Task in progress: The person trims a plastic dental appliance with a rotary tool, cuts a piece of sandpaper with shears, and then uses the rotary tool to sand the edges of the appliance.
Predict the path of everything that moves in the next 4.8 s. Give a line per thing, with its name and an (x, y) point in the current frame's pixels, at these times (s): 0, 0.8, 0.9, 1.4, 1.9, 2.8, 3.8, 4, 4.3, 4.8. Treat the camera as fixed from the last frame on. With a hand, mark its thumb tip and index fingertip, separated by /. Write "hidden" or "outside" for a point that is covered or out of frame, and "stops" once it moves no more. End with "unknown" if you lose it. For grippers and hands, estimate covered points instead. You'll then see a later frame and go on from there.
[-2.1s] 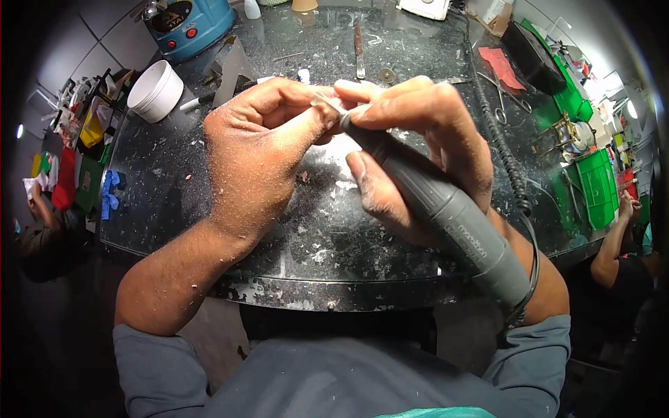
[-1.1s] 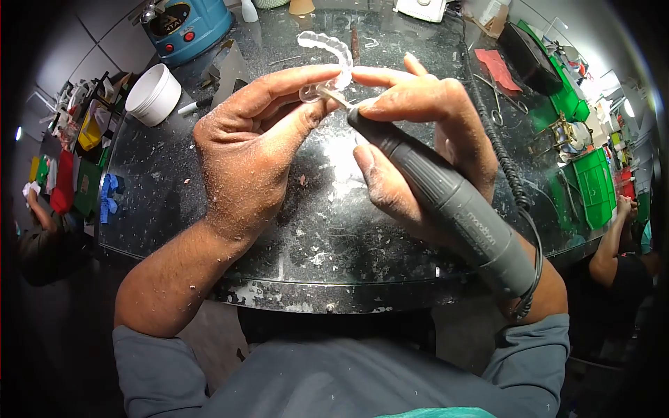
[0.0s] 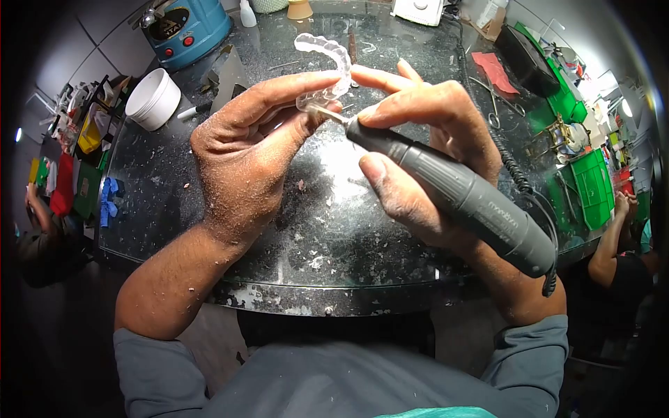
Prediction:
grey rotary tool handpiece: (456, 190) (441, 202) (439, 205) (441, 201) (452, 204) (442, 206) (434, 210) (431, 210) (427, 211) (420, 219)
clear plastic dental aligner: (340, 71) (331, 85) (329, 86) (329, 81) (338, 71) (326, 84) (324, 94) (323, 95) (322, 97) (320, 101)
left hand: (317, 113)/(325, 76) (322, 109)/(323, 77) (322, 108)/(323, 79) (322, 109)/(319, 75) (324, 106)/(321, 70) (322, 109)/(318, 77) (322, 106)/(322, 86) (322, 107)/(322, 87) (321, 107)/(323, 90) (320, 103)/(319, 83)
right hand: (366, 171)/(379, 113) (353, 166)/(371, 110) (354, 170)/(370, 114) (359, 159)/(376, 109) (367, 163)/(378, 112) (362, 162)/(375, 112) (354, 172)/(364, 116) unknown

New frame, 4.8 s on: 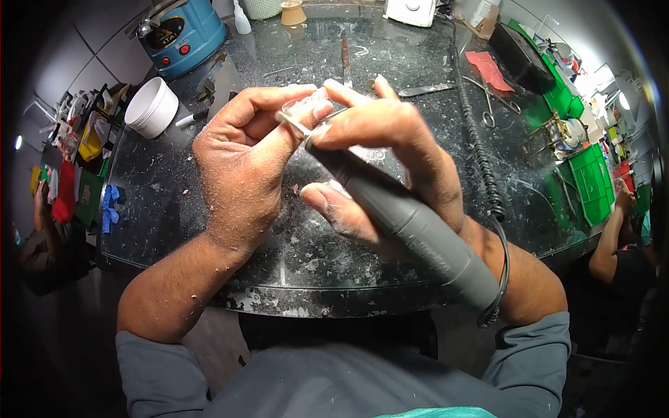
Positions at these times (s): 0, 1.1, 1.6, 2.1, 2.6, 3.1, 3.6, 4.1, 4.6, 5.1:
grey rotary tool handpiece: (408, 219) (440, 172) (482, 168) (459, 175) (468, 171) (466, 164) (452, 171) (464, 190) (475, 147) (426, 131)
clear plastic dental aligner: (309, 107) (336, 97) (316, 92) (314, 88) (317, 89) (319, 90) (318, 88) (325, 72) (364, 130) (364, 138)
left hand: (309, 109)/(308, 90) (312, 101)/(324, 65) (306, 109)/(292, 56) (303, 108)/(291, 53) (308, 109)/(294, 50) (303, 112)/(293, 49) (304, 114)/(285, 60) (305, 117)/(287, 76) (283, 74)/(297, 102) (345, 150)/(350, 124)
right hand: (319, 199)/(333, 126) (366, 115)/(378, 72) (400, 115)/(385, 62) (375, 140)/(380, 95) (382, 137)/(383, 96) (380, 142)/(376, 100) (371, 153)/(369, 102) (385, 148)/(393, 98) (393, 80)/(399, 54) (368, 126)/(367, 98)

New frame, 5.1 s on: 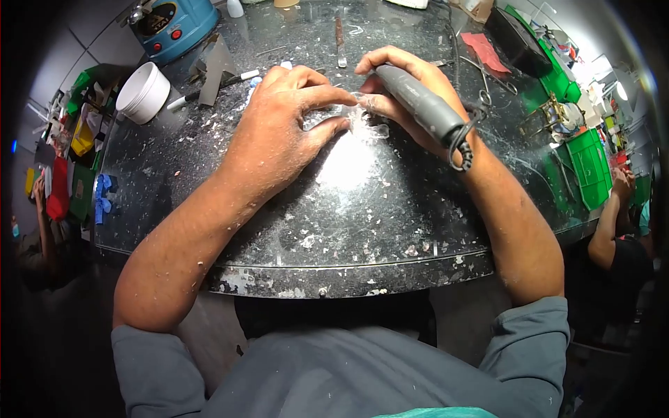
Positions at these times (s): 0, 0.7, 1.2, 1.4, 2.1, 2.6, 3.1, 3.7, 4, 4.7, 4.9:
grey rotary tool handpiece: (423, 104) (464, 93) (466, 121) (461, 127) (456, 140) (427, 159) (394, 181) (415, 161) (430, 153) (438, 145) (438, 146)
clear plastic dental aligner: (360, 112) (342, 78) (321, 57) (323, 58) (321, 48) (314, 50) (302, 58) (308, 50) (313, 50) stops
left hand: (340, 124)/(345, 98) (306, 72)/(326, 61) (287, 59)/(305, 51) (293, 63)/(304, 53) (305, 77)/(296, 61) (308, 75)/(298, 68) (301, 76)/(291, 73) (304, 73)/(293, 66) (305, 71)/(295, 57) (310, 75)/(305, 62) (309, 77)/(304, 64)
right hand: (363, 100)/(362, 72) (374, 63)/(374, 34) (381, 82)/(383, 39) (372, 94)/(373, 54) (365, 105)/(369, 58) (332, 117)/(346, 58) (313, 132)/(320, 70) (323, 122)/(331, 63) (336, 120)/(338, 67) (354, 116)/(352, 65) (353, 112)/(355, 59)

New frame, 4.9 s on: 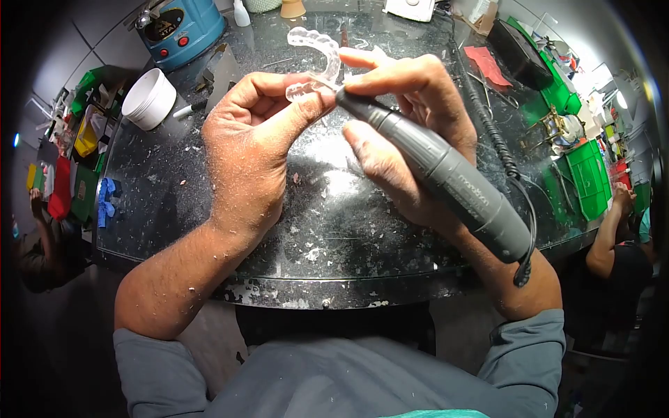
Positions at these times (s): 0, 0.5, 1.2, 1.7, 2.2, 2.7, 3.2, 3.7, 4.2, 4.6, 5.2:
grey rotary tool handpiece: (441, 167) (443, 165) (428, 188) (441, 177) (416, 193) (407, 206) (398, 209) (401, 207) (401, 207) (406, 204) (465, 144)
left hand: (318, 95)/(313, 82) (320, 97)/(314, 83) (315, 92)/(312, 83) (322, 93)/(316, 79) (314, 91)/(308, 77) (310, 93)/(307, 81) (304, 97)/(308, 82) (303, 94)/(308, 74) (304, 94)/(310, 82) (309, 97)/(309, 87) (340, 105)/(326, 84)
right hand: (361, 132)/(364, 81) (363, 128)/(367, 77) (350, 141)/(355, 84) (364, 142)/(366, 85) (339, 156)/(335, 102) (328, 164)/(327, 109) (317, 161)/(326, 98) (320, 163)/(320, 107) (323, 160)/(329, 100) (325, 157)/(332, 98) (374, 73)/(399, 38)

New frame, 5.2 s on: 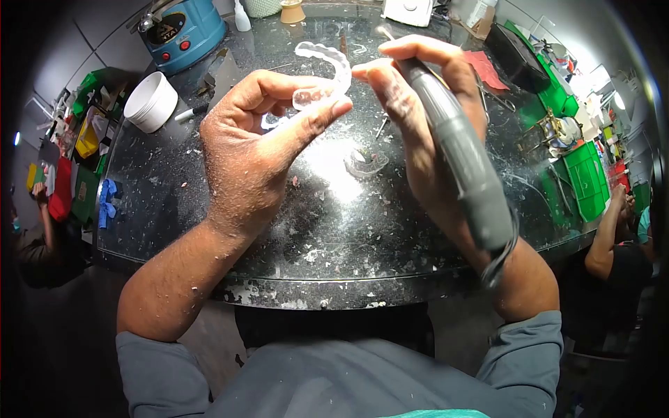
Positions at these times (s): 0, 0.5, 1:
clear plastic dental aligner: (338, 76) (326, 114) (327, 102)
left hand: (338, 110)/(324, 90) (326, 98)/(334, 68) (334, 108)/(339, 79)
right hand: (370, 79)/(394, 44) (354, 107)/(366, 64) (388, 90)/(373, 52)

